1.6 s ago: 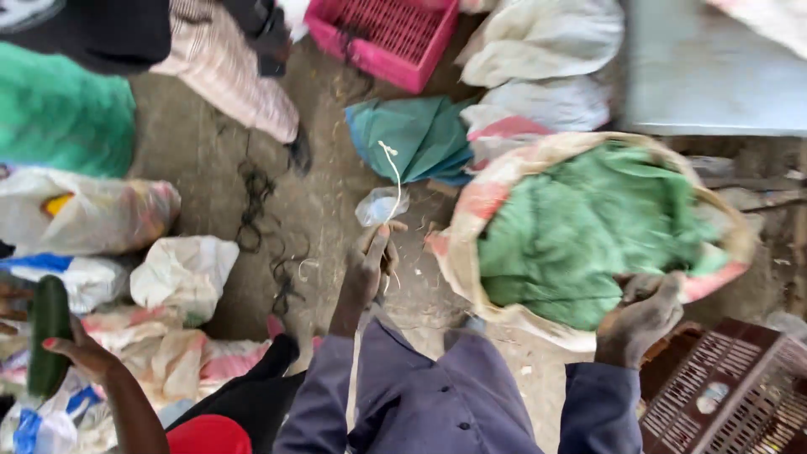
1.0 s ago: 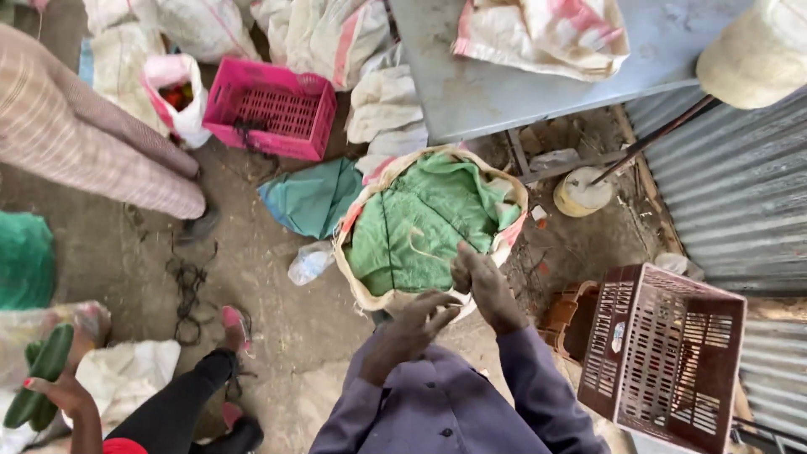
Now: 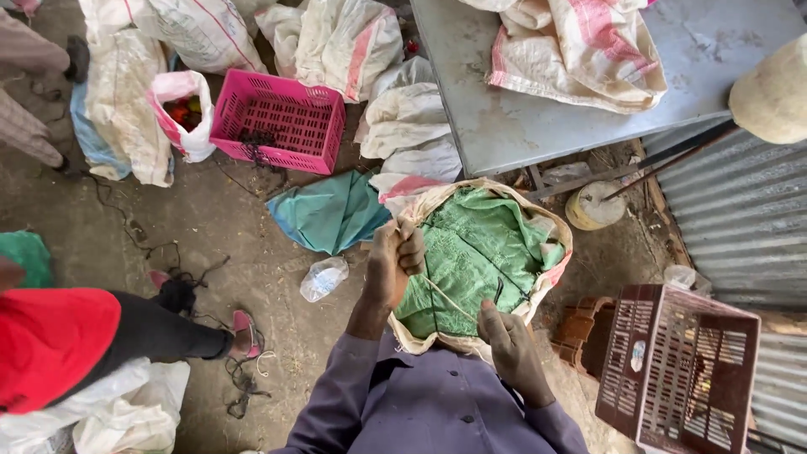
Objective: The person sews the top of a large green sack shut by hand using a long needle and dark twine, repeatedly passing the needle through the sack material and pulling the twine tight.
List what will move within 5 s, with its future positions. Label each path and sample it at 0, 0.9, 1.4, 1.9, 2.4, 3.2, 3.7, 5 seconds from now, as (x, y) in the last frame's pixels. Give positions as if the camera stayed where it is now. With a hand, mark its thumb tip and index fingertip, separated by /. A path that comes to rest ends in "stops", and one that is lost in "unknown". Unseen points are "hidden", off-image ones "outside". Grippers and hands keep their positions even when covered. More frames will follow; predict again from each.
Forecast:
white string: (444, 294) (476, 285) (491, 269) (516, 286) (492, 319) (466, 320) (459, 308) (477, 280)
dark twine: (485, 262) (486, 257) (500, 262) (506, 268) (512, 272) (502, 278) (497, 260) (492, 265)
left hand: (396, 225)/(402, 241) (475, 268)/(491, 279) (491, 257)/(512, 269) (532, 261)/(552, 260) (528, 263)/(532, 278) (513, 274)/(502, 302) (482, 253)/(502, 262) (489, 276)/(490, 264)
right hand: (486, 308)/(493, 346) (460, 309)/(474, 352) (474, 319)/(483, 356) (513, 287)/(510, 282) (533, 272)/(532, 275) (521, 284)/(522, 297) (519, 264)/(521, 283) (497, 272)/(530, 286)

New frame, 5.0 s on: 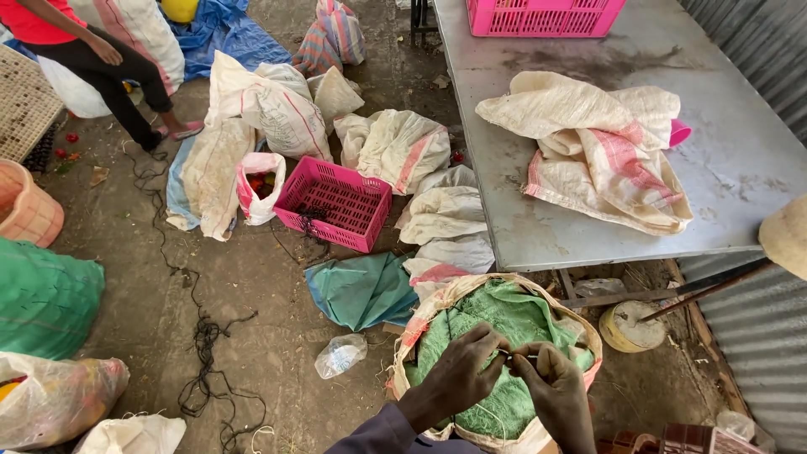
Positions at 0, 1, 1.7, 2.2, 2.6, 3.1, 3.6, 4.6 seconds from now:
white string: (494, 363) (450, 398) (466, 411) (457, 410) (466, 397) (461, 410) (486, 409) (538, 372)
dark twine: (512, 356) (510, 362) (501, 352) (501, 363) (508, 354) (518, 368) (534, 370) (531, 372)
left hand: (506, 360)/(508, 349) (505, 366)/(513, 354) (502, 352)/(503, 351) (495, 365)/(494, 366) (506, 351)/(500, 354) (513, 374)/(518, 374) (520, 355)/(517, 355) (542, 334)/(520, 357)
right hand: (515, 359)/(547, 378) (513, 362)/(547, 365) (504, 364)/(520, 380) (501, 370)/(512, 385) (502, 371)/(506, 350) (522, 377)/(526, 390) (544, 385)/(550, 408) (543, 386)/(551, 417)

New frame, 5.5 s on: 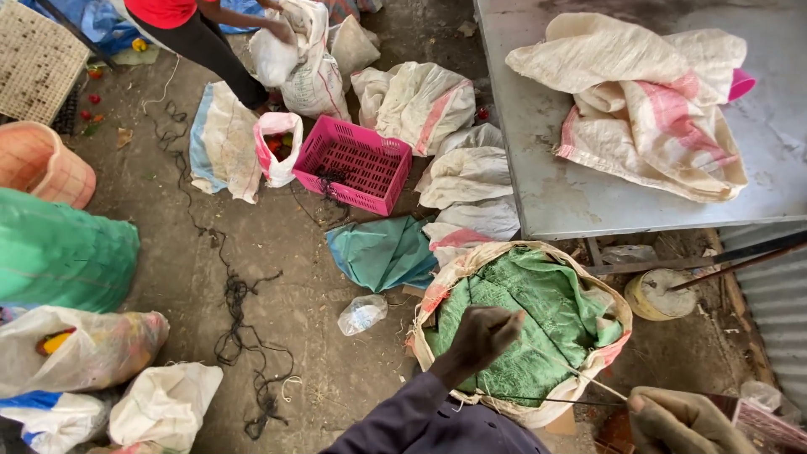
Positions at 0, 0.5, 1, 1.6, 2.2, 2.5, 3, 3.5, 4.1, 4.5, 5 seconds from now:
large white sack with green top: (522, 330) (522, 330) (522, 330) (522, 330) (515, 335) (511, 336) (515, 336) (506, 332) (508, 339) (510, 336) (516, 329)
white string: (574, 371) (446, 280) (584, 273) (687, 220) (658, 233) (654, 253) (634, 277) (607, 270) (592, 277) (597, 275) (598, 275)
dark twine: (545, 399) (539, 309) (570, 337) (575, 314) (579, 326) (564, 335) (556, 342) (532, 337) (531, 339) (542, 333) (546, 332)
left hand: (520, 318)/(503, 343) (326, 262)/(321, 282) (546, 359)/(530, 361) (533, 299)/(534, 305) (586, 297)/(594, 296) (584, 307)/(598, 297) (597, 306)/(602, 300) (597, 283)/(595, 284) (580, 276)/(589, 282) (585, 284)/(587, 280) (592, 271)/(586, 284)
right hand: (624, 398)/(655, 445) (664, 304)/(670, 334) (639, 260)/(657, 274) (674, 235)/(689, 226) (672, 216)/(661, 222) (648, 225)/(639, 227) (659, 241)/(647, 238) (640, 234)/(630, 234) (618, 242)/(613, 245) (623, 240)/(616, 242) (625, 245)/(614, 244)

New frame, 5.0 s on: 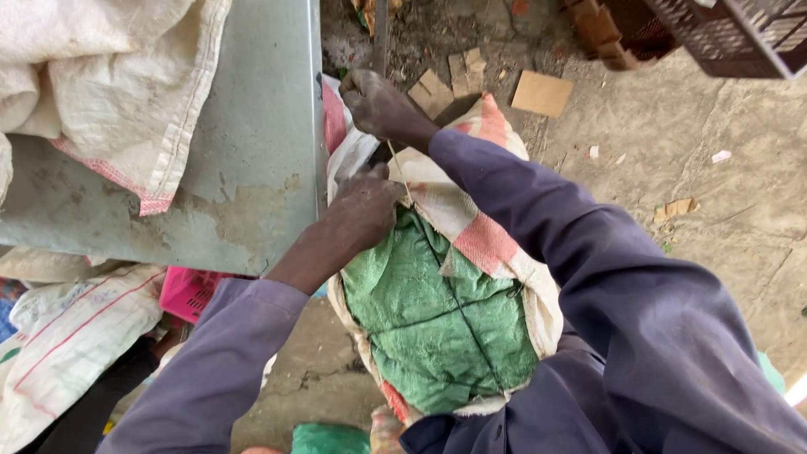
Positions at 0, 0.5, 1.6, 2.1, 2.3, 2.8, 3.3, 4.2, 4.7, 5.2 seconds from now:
large white sack with green top: (444, 280) (445, 276) (448, 275) (447, 277) (445, 278) (438, 286) (444, 296) (437, 305) (440, 308) (451, 300)
white string: (393, 154) (390, 158) (381, 153) (379, 161) (389, 136) (376, 162) (379, 195) (388, 281) (392, 308) (348, 259)
dark twine: (459, 306) (458, 309) (463, 309) (464, 307) (465, 308) (458, 326) (482, 297) (467, 307) stops
left hand: (385, 201)/(404, 198) (395, 207)/(405, 197) (406, 199)/(405, 187) (402, 213)/(405, 206) (401, 210)/(407, 211) (396, 204)/(405, 204) (406, 201)/(415, 192) (387, 312)/(394, 343) (369, 343)/(388, 376) (338, 267)/(342, 294)
right hand: (348, 89)/(344, 103) (345, 93)/(338, 99) (345, 101)/(335, 102) (347, 124)/(345, 108) (382, 159)/(387, 147) (399, 219)/(408, 225) (404, 219)/(416, 233) (412, 232)/(414, 222) (430, 267)/(434, 259) (418, 248)/(436, 249)

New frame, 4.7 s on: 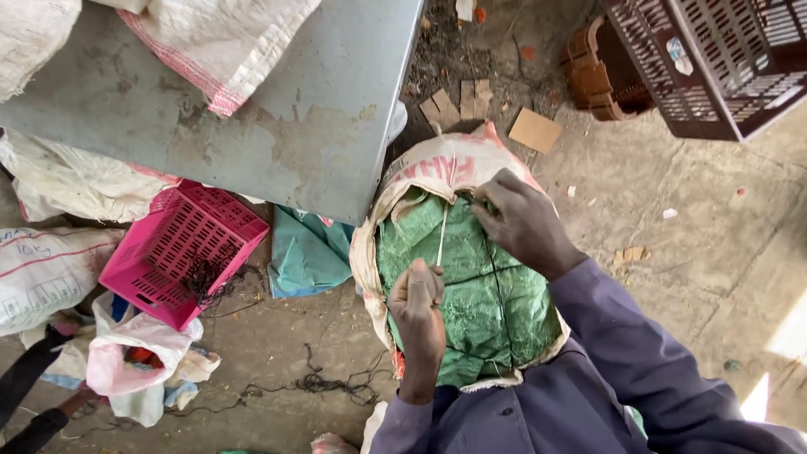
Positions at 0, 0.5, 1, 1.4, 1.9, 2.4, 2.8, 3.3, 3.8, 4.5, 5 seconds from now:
large white sack with green top: (460, 267) (466, 266) (458, 265) (457, 263) (462, 251) (450, 248) (454, 263) (454, 263) (449, 277) (462, 307) (450, 275)
white string: (444, 232) (397, 191) (376, 198) (384, 205) (390, 246) (448, 305) (385, 297) (417, 448) outside (446, 429) (443, 447)
left hand: (415, 266)/(432, 298) (388, 196)/(382, 228) (389, 217)/(376, 232) (390, 240)/(378, 246) (377, 272)/(369, 283) (414, 379)/(430, 377) (337, 371)/(367, 388) outside (423, 403)/(421, 404) (419, 429)/(411, 426) (409, 404)/(400, 394)
right hand: (471, 212)/(475, 205) (453, 202)/(469, 206) (461, 197)/(469, 192) (473, 209)/(474, 201) (471, 208)/(475, 207) (458, 202)/(454, 197) (400, 307)/(396, 297) outside outside outside outside

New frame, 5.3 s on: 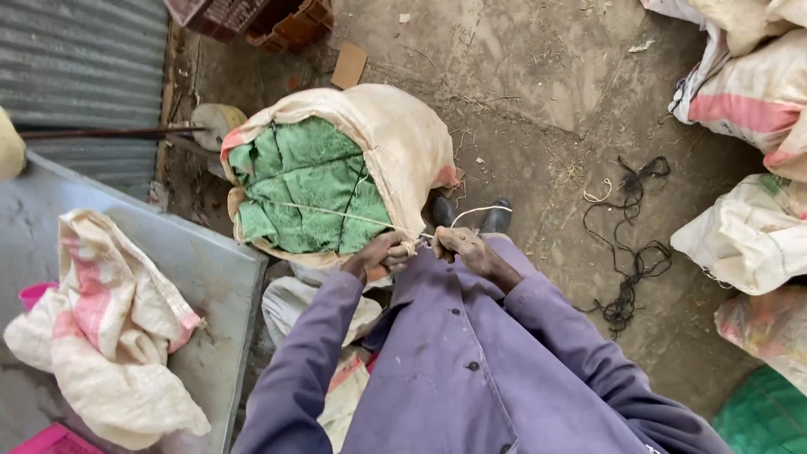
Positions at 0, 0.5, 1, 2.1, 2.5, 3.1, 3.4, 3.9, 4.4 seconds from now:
large white sack with green top: (335, 174) (348, 171) (358, 172) (354, 180) (346, 181) (353, 185) (351, 190) (343, 186) (306, 180)
white string: (385, 224) (402, 224) (387, 216) (349, 212) (352, 213) (364, 214) (380, 224) (363, 233) (332, 234)
left hand: (411, 237)/(393, 243) (415, 231)/(392, 244) (431, 224)/(422, 232) (388, 220)/(380, 229) (389, 219)/(385, 224) (388, 242)/(385, 240) (382, 243)/(378, 251) (322, 258)/(303, 275) (309, 266)/(300, 286)
right hand: (437, 227)/(442, 255) (449, 211)/(459, 244) (438, 212)/(441, 233) (411, 215)/(409, 221) (409, 216)/(407, 224) (410, 238)/(420, 236) (409, 240)/(419, 243) (408, 238)/(412, 245) (336, 254)/(342, 248)

